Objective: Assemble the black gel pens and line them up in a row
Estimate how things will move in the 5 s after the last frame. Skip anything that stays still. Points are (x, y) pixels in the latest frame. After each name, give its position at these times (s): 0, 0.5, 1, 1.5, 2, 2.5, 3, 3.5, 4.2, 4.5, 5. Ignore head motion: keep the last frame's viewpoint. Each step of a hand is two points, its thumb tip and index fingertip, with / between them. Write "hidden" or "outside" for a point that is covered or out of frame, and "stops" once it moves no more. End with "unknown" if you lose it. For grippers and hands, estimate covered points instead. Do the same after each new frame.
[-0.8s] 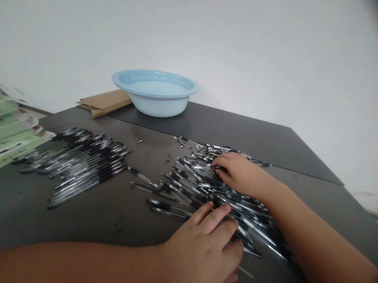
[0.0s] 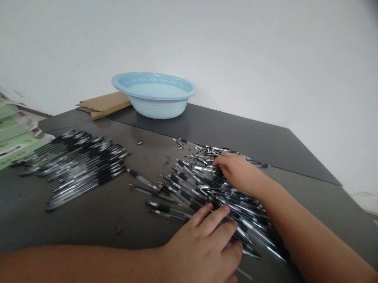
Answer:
small silver pen tip: hidden hidden hidden hidden hidden hidden hidden (245, 251) (254, 240) hidden hidden
left hand: (240, 280)/(239, 246) (240, 279)/(240, 246) (240, 279)/(239, 245) (241, 280)/(240, 246) (240, 282)/(241, 246) (241, 282)/(241, 246) (238, 263)/(241, 232) (231, 253)/(237, 253) (234, 264)/(242, 228) outside/(242, 255) (239, 262)/(232, 254)
right hand: (222, 164)/(213, 167) (224, 167)/(215, 173) (219, 168)/(216, 172) (221, 166)/(219, 169) (219, 165)/(214, 168) (233, 171)/(234, 174) (243, 247)/(241, 254) (253, 247)/(250, 254) (258, 235)/(258, 242) (240, 177)/(238, 181) (225, 162)/(223, 163)

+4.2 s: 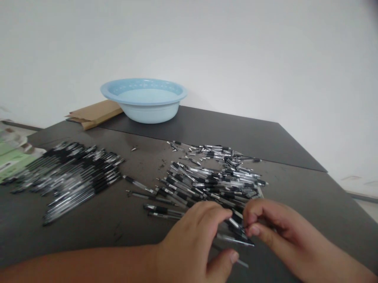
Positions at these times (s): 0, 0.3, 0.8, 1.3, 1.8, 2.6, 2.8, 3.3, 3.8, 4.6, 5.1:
thin ink refill: hidden hidden hidden hidden hidden (267, 185) (265, 184) (271, 188) (269, 187) (280, 186) (279, 186)
left hand: (228, 254)/(233, 220) (238, 273)/(236, 245) (234, 252)/(228, 246) (235, 261)/(229, 248) (235, 272)/(232, 251) (218, 176)/(221, 173) (217, 177)/(219, 173) (219, 176)/(214, 173) (221, 177)/(217, 176) (230, 172)/(221, 169) (220, 173)/(219, 173)
right hand: (249, 225)/(250, 232) (231, 173)/(230, 177) (218, 160)/(216, 161) (216, 169)/(217, 173) (222, 163)/(221, 165) (267, 190)/(259, 181) (272, 188)/(260, 181) (283, 192)/(263, 183) (280, 189)/(263, 182) (290, 187)/(270, 180) (289, 187)/(271, 179)

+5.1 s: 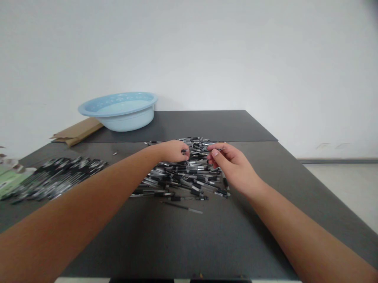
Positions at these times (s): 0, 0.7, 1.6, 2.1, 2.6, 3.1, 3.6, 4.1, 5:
black gel pen: hidden hidden hidden (177, 163) (177, 170) (177, 173) (178, 173) (178, 174) (175, 172)
thin ink refill: (209, 152) (208, 152) (210, 151) (208, 159) (207, 166) (206, 166) (206, 166) (204, 167) hidden
left hand: (187, 158)/(188, 159) (186, 158)/(185, 159) (189, 159)/(185, 158) (182, 164)/(180, 166) (181, 173)/(183, 172) (181, 174)/(182, 174) (182, 175)/(183, 175) (183, 176)/(184, 175) (188, 178)/(188, 182)
right hand: (211, 150)/(207, 150) (210, 151)/(206, 151) (209, 154)/(207, 149) (210, 156)/(203, 157) (209, 168)/(203, 166) (210, 168)/(206, 166) (212, 168)/(207, 165) (212, 168)/(207, 166) (194, 184)/(183, 175)

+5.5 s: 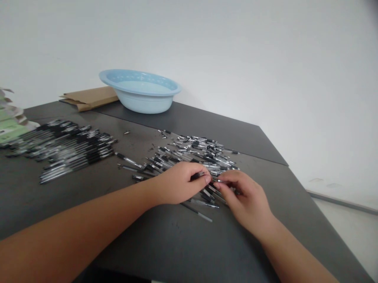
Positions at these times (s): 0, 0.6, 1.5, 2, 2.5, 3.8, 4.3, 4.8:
black gel pen: (201, 174) (202, 184) (206, 179) (206, 181) (208, 181) hidden hidden hidden
small silver pen tip: (217, 180) (209, 186) (216, 181) (217, 182) (218, 183) hidden hidden hidden
left hand: (210, 179)/(211, 184) (203, 187)/(203, 189) (208, 184)/(207, 182) (208, 186)/(207, 185) (208, 186)/(206, 185) (218, 202)/(203, 201) (221, 211)/(205, 205) (226, 222)/(208, 211)
right hand: (218, 186)/(219, 183) (211, 191)/(208, 187) (219, 187)/(216, 180) (219, 187)/(217, 183) (220, 183)/(218, 188) (193, 150)/(194, 145) (189, 149)/(190, 145) (172, 147)/(172, 148)

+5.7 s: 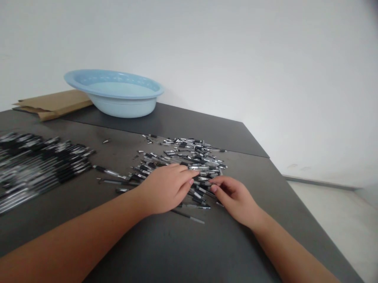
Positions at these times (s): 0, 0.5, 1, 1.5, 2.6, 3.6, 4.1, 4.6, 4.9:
black gel pen: (196, 178) (197, 180) (197, 183) (198, 192) (45, 193) hidden hidden hidden hidden
clear pen cap: (211, 184) (213, 184) (209, 187) (209, 194) (72, 183) hidden hidden hidden hidden
heap of black pens and pen parts: (181, 167) (181, 167) (181, 167) (181, 167) (181, 167) (181, 167) (181, 167) (189, 170) (190, 169)
black gel pen: (110, 173) (110, 173) (110, 173) (110, 173) (110, 173) (110, 173) (110, 173) (111, 174) (126, 173)
left hand: (192, 181)/(199, 175) (192, 183)/(199, 179) (194, 188)/(197, 182) (197, 193)/(199, 194) (55, 194)/(56, 189) (71, 181)/(74, 159) (134, 212)/(140, 173) (168, 210)/(172, 172) (182, 204)/(182, 170)
right hand: (212, 187)/(208, 184) (215, 186)/(213, 187) (212, 189)/(209, 186) (214, 197)/(212, 193) (212, 201)/(208, 183) (210, 201)/(204, 187) (217, 183)/(216, 168) (212, 187)/(213, 167) (213, 186)/(214, 167)

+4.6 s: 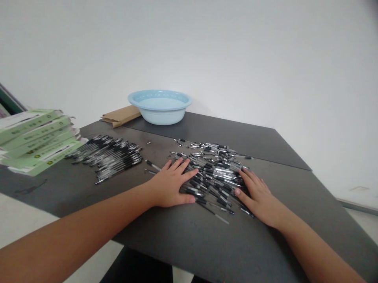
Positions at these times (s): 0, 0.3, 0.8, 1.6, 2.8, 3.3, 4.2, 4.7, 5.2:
black gel pen: (154, 166) (163, 166) (171, 165) hidden (145, 154) (145, 155) (145, 155) hidden hidden
black gel pen: hidden hidden hidden hidden hidden (180, 172) (183, 169) (179, 139) (160, 146)
left hand: (194, 202)/(198, 170) (207, 199)/(207, 170) (213, 192)/(211, 164) (171, 151)/(166, 145) (152, 155)/(150, 154) (184, 181)/(183, 176) (188, 174)/(188, 173) (169, 139)/(166, 140) (158, 147)/(156, 142)
right hand: (236, 190)/(237, 171) (237, 188)/(238, 171) (239, 190)/(239, 170) (222, 222)/(217, 189) (224, 220)/(217, 189) (228, 205)/(221, 194) (223, 200)/(219, 194) (225, 200)/(222, 197) (225, 201)/(222, 198)

